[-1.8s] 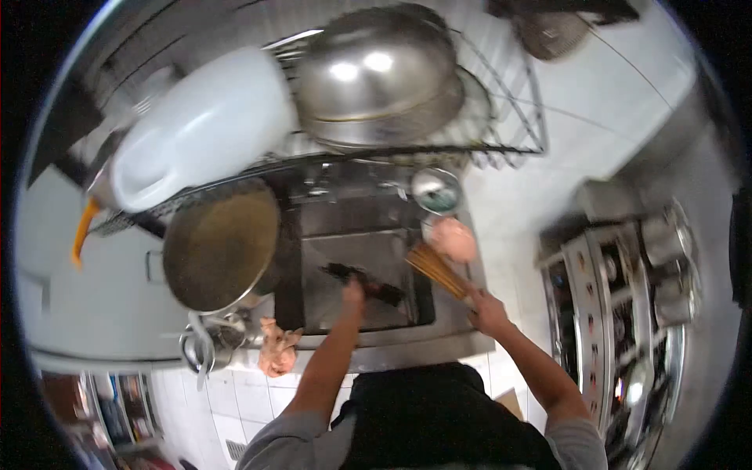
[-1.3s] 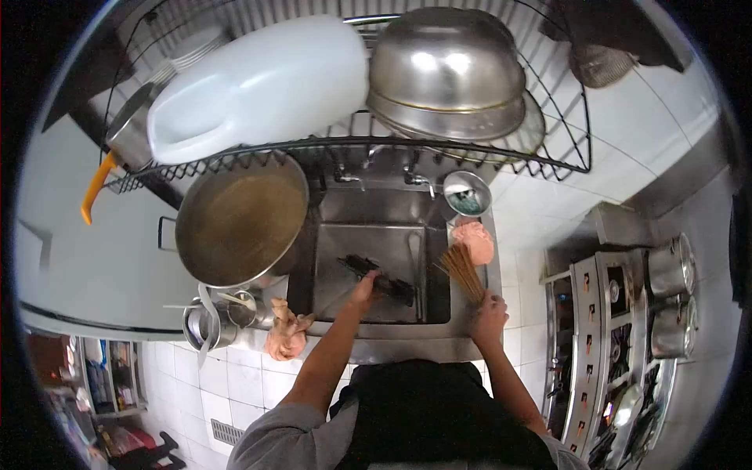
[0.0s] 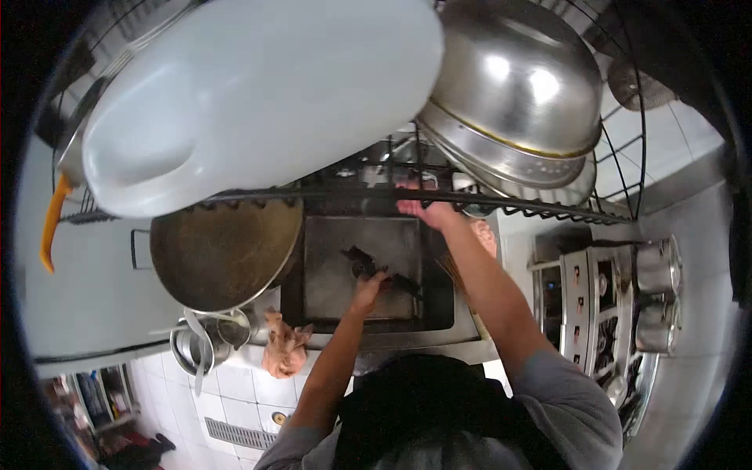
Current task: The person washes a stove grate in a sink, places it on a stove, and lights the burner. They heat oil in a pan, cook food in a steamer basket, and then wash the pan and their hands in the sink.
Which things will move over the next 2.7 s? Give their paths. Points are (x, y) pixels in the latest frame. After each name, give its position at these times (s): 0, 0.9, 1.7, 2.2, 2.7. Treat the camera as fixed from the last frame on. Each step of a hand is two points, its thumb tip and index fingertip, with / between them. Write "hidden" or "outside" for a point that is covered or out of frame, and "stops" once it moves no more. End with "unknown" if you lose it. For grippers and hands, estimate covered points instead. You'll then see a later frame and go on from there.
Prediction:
black square stove grate: (381, 273) (399, 281) (386, 336) (451, 347) (556, 388)
metal faucet handle: (411, 195) (461, 196) (445, 185) (545, 252) hidden
left hand: (387, 270)/(389, 271) (394, 275)/(396, 278) (368, 365)/(366, 338) (461, 400)/(459, 362) (560, 382)/(557, 368)
right hand: (407, 188)/(400, 193) (466, 327)/(459, 322) (449, 191)/(449, 181) (450, 353)/(464, 323) (544, 407)/(557, 391)

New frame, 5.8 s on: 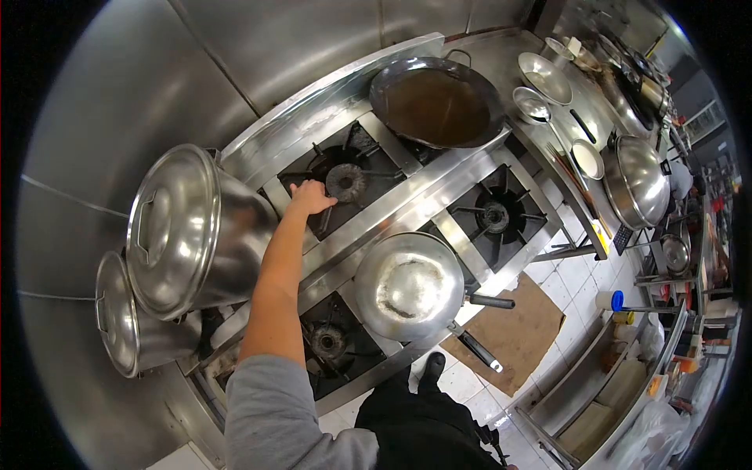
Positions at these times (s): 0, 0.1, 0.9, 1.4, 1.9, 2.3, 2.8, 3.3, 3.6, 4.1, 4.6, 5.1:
black square stove grate: hidden (494, 443) (487, 440) (482, 443) (478, 445) (483, 440) (480, 436) (477, 434) (478, 433) (475, 434) (473, 427) (482, 427)
black square stove grate: hidden (340, 178) (346, 175) (364, 175) (374, 177) (374, 178) (375, 178) (362, 179) (361, 178) (359, 176) (368, 177) (404, 168)

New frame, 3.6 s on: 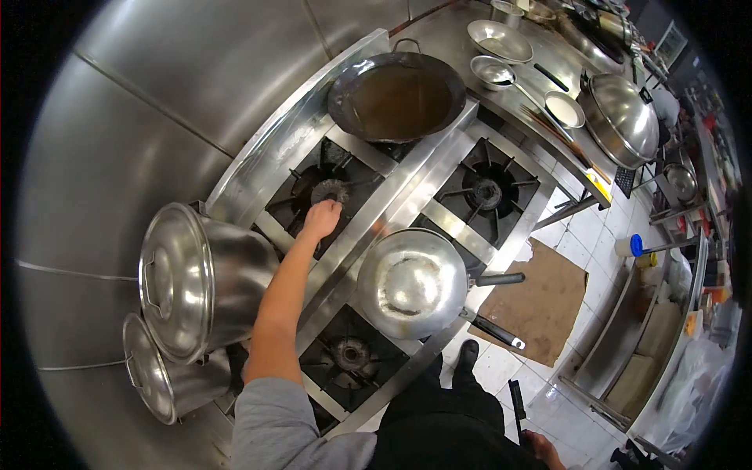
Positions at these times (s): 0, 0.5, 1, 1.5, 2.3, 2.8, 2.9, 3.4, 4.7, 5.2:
black square stove grate: (518, 414) (516, 415) (512, 408) (518, 407) (529, 400) (547, 393) (547, 392) (523, 410) (521, 414) (526, 409)
black square stove grate: (324, 195) (325, 193) (317, 192) (300, 180) (291, 240) (324, 467) outside (285, 431) (285, 417) (291, 419)
left hand: (340, 206)/(335, 211) (344, 205)/(342, 208) (317, 190)/(317, 198) (288, 167)/(287, 178) (281, 252)/(291, 278) outside outside (271, 459)/(268, 458) (296, 440)/(292, 435) (312, 444)/(297, 437)
right hand: (532, 431)/(520, 436) (527, 433)/(516, 438) (517, 431)/(510, 436) (523, 432)/(519, 438) (544, 418)/(539, 423) (548, 402)/(548, 407) (544, 401)/(544, 406) (525, 413)/(528, 417) (538, 430)/(533, 425) (540, 419)/(541, 420)

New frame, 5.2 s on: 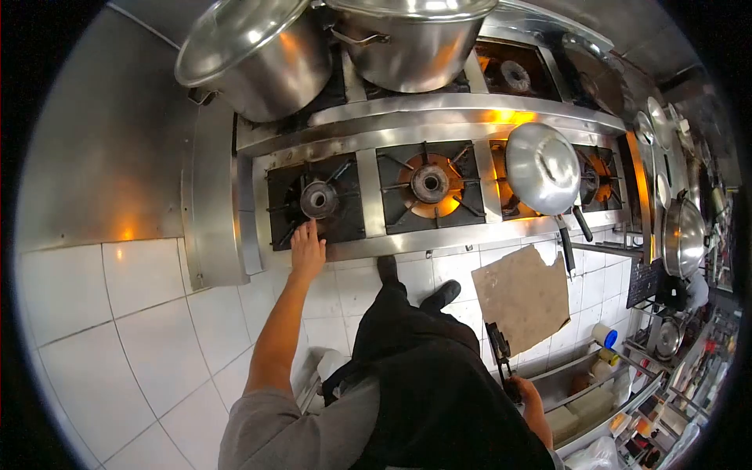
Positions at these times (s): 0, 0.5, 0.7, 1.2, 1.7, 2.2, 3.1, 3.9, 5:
black square stove grate: (503, 362) (511, 361) (514, 364) (524, 374) (638, 360) (621, 158) (530, 77) (507, 76) (516, 65)
left hand: (321, 240)/(314, 219) (362, 245)/(348, 234) (370, 246)/(356, 236) (404, 242)/(399, 236) (621, 281)/(632, 239) (594, 140)/(595, 97) (521, 70)/(519, 52) (497, 61)/(499, 50) (492, 149)/(491, 146)
right hand: (509, 379)/(505, 383) (532, 390)/(526, 390) (531, 399)/(528, 394) (541, 391)/(536, 390) (656, 379)/(677, 357) (667, 175)/(668, 143) (569, 85)/(565, 69) (539, 83)/(540, 70) (502, 38)/(506, 26)

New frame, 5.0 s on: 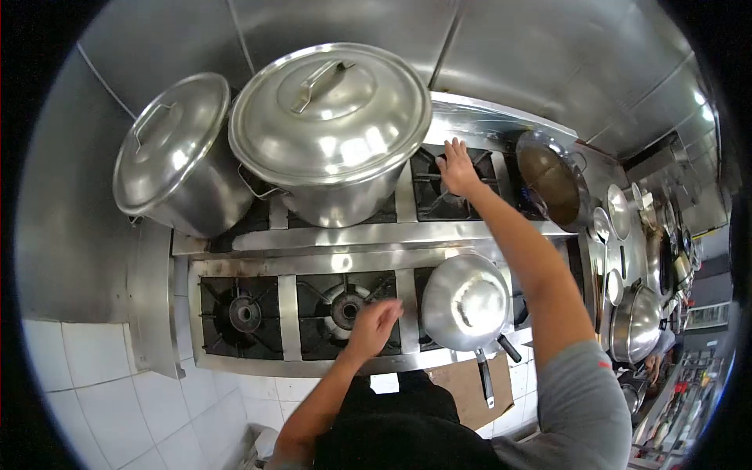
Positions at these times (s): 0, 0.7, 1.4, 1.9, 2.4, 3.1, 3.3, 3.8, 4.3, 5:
left hand: (395, 310)/(397, 304) (302, 401)/(306, 402) (295, 424)/(299, 426) (298, 414)/(287, 412) (405, 400)/(405, 402) (554, 425)/(553, 431) (565, 419)/(563, 429) (534, 408)/(529, 408) (493, 373)/(482, 372) (492, 385)/(485, 384)
right hand: (439, 159)/(448, 142) (440, 141)/(456, 125) (427, 139)/(441, 126) (600, 356)/(600, 318) (495, 446)/(498, 442) (516, 450)/(515, 447) (520, 439)/(516, 435) outside (512, 443)/(508, 442) (505, 362)/(510, 348)

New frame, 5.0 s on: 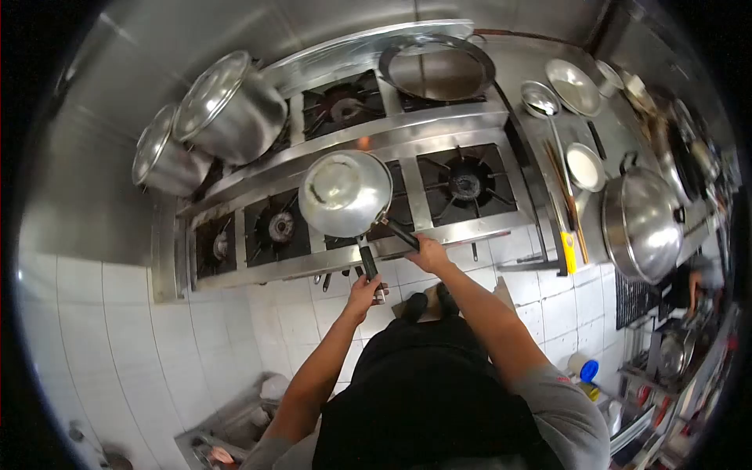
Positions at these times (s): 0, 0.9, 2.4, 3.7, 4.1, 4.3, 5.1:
steel pan with black handle: (345, 193) (386, 114) (346, 189) (347, 198) (334, 200) (326, 200) (351, 194)
right hand: (409, 256)/(419, 242) (457, 216)/(474, 220) (408, 241)/(416, 236) (402, 251)/(410, 246) (401, 253)/(407, 244) (398, 253)/(404, 242) (406, 253)/(414, 246)

